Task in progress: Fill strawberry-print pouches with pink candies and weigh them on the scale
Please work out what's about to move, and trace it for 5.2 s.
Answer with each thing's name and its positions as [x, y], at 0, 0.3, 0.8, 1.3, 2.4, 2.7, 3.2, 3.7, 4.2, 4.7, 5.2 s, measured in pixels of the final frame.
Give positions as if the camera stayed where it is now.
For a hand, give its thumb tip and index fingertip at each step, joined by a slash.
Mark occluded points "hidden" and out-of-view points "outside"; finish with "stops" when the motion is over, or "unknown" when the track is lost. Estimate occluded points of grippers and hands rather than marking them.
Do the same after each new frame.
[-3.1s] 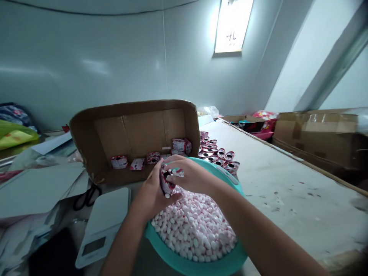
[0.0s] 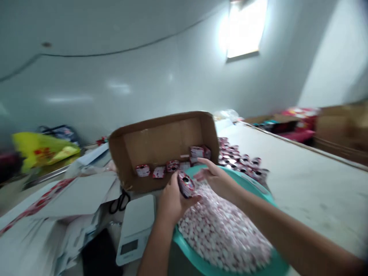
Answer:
strawberry-print pouch: [186, 185] [190, 190] [188, 192] [186, 192] [188, 193] [187, 191] [190, 193] [192, 194] [190, 195] stops
left hand: [198, 199]/[177, 173] [196, 201]/[184, 173] [188, 203]/[185, 176] [187, 201]/[187, 180] [189, 203]/[186, 184] [189, 201]/[185, 182] [190, 204]/[186, 188] [195, 205]/[188, 188] [194, 203]/[188, 181] [195, 200]/[191, 177] [195, 198]/[190, 176]
right hand: [198, 177]/[191, 166] [218, 219]/[203, 195] [204, 193]/[199, 189] [190, 190]/[187, 182] [190, 187]/[191, 191] [200, 172]/[200, 182] [208, 211]/[197, 195] [201, 192]/[200, 184] [188, 183]/[190, 184] [197, 174]/[195, 174] [195, 184]/[191, 188]

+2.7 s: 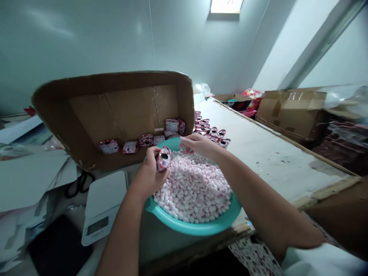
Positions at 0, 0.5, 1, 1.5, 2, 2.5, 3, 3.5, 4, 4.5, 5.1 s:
strawberry-print pouch: [163, 159] [166, 160] [168, 161] [166, 162] [165, 158] [164, 160] [164, 159] [141, 153] [93, 184] [106, 186] [106, 186]
strawberry-print pouch: [130, 147] [130, 147] [130, 147] [130, 147] [130, 147] [130, 147] [130, 147] [130, 147] [130, 147] [130, 147] [130, 134]
left hand: [165, 167]/[161, 150] [166, 170]/[161, 156] [171, 170]/[164, 155] [170, 169]/[164, 149] [171, 166]/[167, 145] [171, 164]/[166, 143] [171, 164]/[165, 143] [150, 155]/[138, 139] [105, 188]/[91, 171] [120, 141]/[116, 137] [138, 138]/[140, 134]
right hand: [176, 139]/[176, 149] [182, 174]/[172, 161] [177, 158]/[177, 150] [165, 150]/[167, 152] [175, 140]/[172, 140] [172, 151]/[167, 155] [172, 151]/[166, 156] [180, 141]/[174, 141] [173, 156]/[171, 158] [177, 183]/[166, 169] [185, 180]/[181, 174]

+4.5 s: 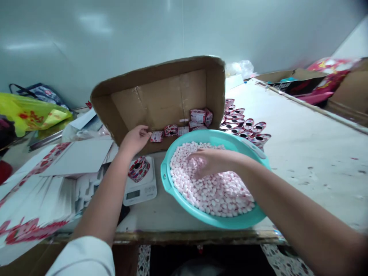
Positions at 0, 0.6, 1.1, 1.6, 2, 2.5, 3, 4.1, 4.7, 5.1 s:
strawberry-print pouch: [156, 136] [160, 125] [193, 155] [194, 157] [195, 157] [193, 158] stops
left hand: [149, 134]/[146, 130] [164, 132]/[166, 128] [199, 162]/[200, 148] [197, 163]/[200, 148] [193, 164]/[200, 148] [192, 165]/[200, 152] [193, 162]/[197, 148] [190, 165]/[201, 152] [193, 163]/[198, 148] [194, 164]/[200, 149]
right hand: [198, 177]/[188, 162] [207, 176]/[203, 169] [223, 200]/[199, 164] [222, 190]/[210, 173] [216, 166]/[206, 158] [204, 160]/[198, 151] [229, 200]/[208, 160] [202, 162]/[196, 153] [221, 204]/[210, 171] [222, 186]/[213, 171]

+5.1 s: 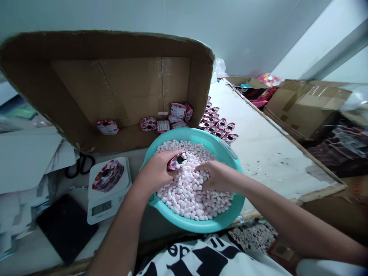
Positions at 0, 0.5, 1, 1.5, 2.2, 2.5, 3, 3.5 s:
right hand: [203, 187]/[193, 171] [185, 164]/[181, 156] [189, 162]/[183, 154] [189, 163]/[176, 158] [188, 172]/[169, 169] [186, 174]/[168, 165] [189, 161]/[180, 158] [184, 171]/[181, 148]

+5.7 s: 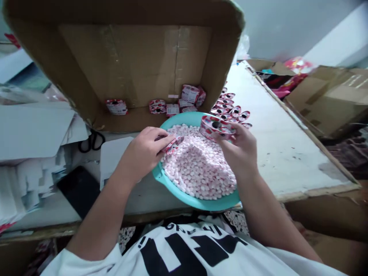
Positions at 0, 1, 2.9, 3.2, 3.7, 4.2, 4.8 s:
strawberry-print pouch: [217, 129] [215, 133] hidden hidden hidden [202, 130] [210, 137]
strawberry-print pouch: [173, 145] [171, 150] [115, 150] stops
left hand: [165, 149]/[176, 139] [167, 148]/[180, 144] [92, 157]/[80, 139] [89, 160]/[83, 146] [101, 156]/[85, 135] [144, 169]/[141, 155] [172, 163]/[173, 170]

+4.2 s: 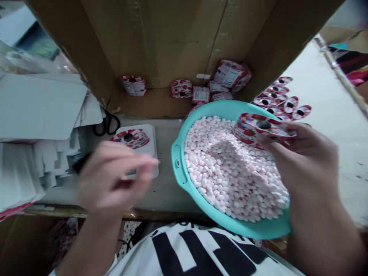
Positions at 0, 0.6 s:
strawberry-print pouch: [263, 131] [271, 143]
left hand: [163, 168]/[161, 150] [199, 167]/[201, 175]
right hand: [252, 139]/[269, 125] [263, 149]/[273, 134]

